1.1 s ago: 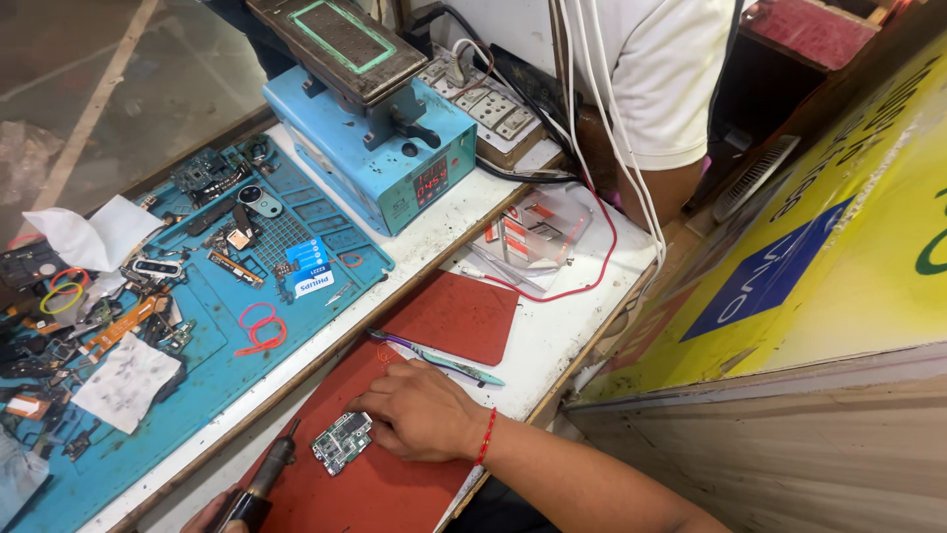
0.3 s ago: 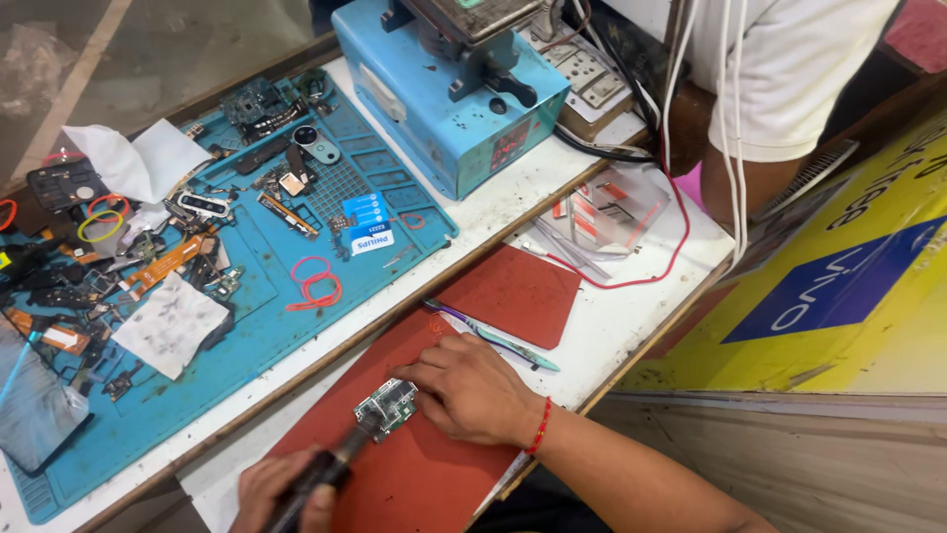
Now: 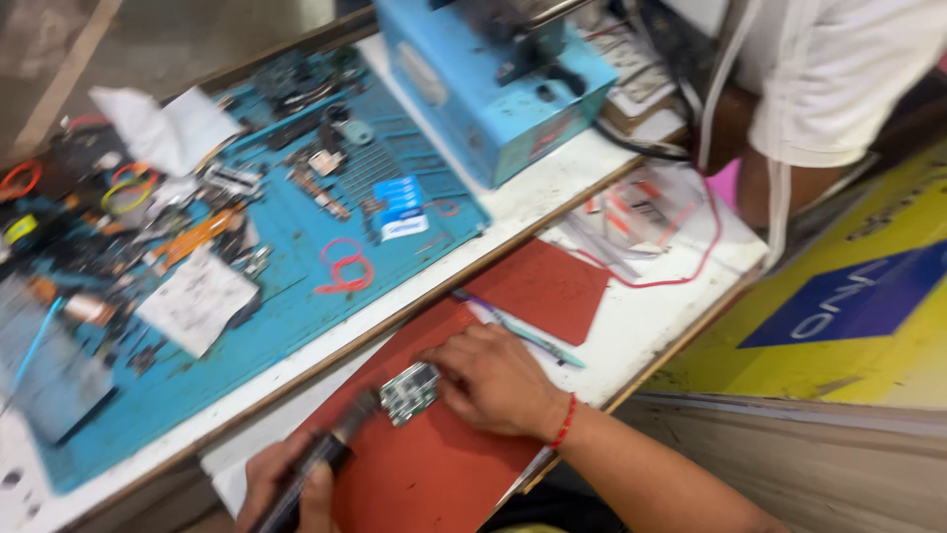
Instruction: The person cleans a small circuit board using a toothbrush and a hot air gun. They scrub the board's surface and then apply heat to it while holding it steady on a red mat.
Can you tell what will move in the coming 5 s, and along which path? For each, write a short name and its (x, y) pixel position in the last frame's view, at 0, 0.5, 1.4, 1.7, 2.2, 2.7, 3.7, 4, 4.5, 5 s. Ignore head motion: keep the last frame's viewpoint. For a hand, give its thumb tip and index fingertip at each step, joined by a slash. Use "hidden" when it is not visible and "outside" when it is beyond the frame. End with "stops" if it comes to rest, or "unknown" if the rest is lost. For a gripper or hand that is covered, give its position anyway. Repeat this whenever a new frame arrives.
black hot air gun: (306, 477) (294, 520) (329, 520) (315, 513) (323, 450) (327, 464) (295, 507) (318, 515) (330, 518) (321, 514)
left hand: (343, 467)/(323, 441) (366, 461)/(339, 435) (385, 460)/(350, 434) (391, 462)/(354, 432) (357, 446)/(333, 425) (356, 458)/(336, 435) (360, 448)/(337, 430) (376, 460)/(345, 435) (386, 463)/(348, 433) (377, 458)/(345, 428)

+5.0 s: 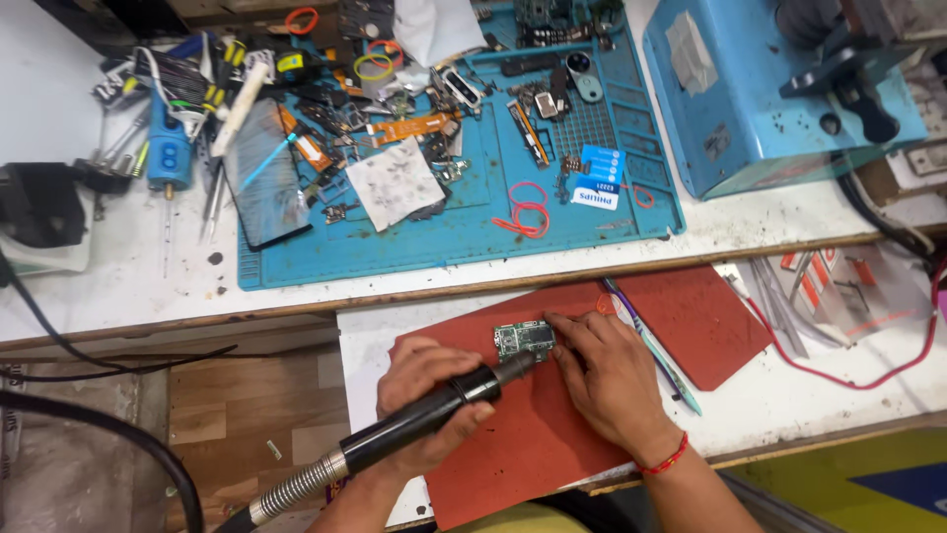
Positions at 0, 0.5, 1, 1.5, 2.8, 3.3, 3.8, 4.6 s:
black hot air gun: (419, 419) (417, 414) (401, 402) (391, 398) (410, 421) (406, 419) (405, 408) (395, 404)
left hand: (485, 400)/(466, 356) (480, 391)/(466, 361) (472, 381)/(458, 357) (463, 378)/(444, 347) (473, 404)/(454, 362) (474, 398)/(457, 360) (476, 398)/(454, 355) (466, 385)/(444, 349)

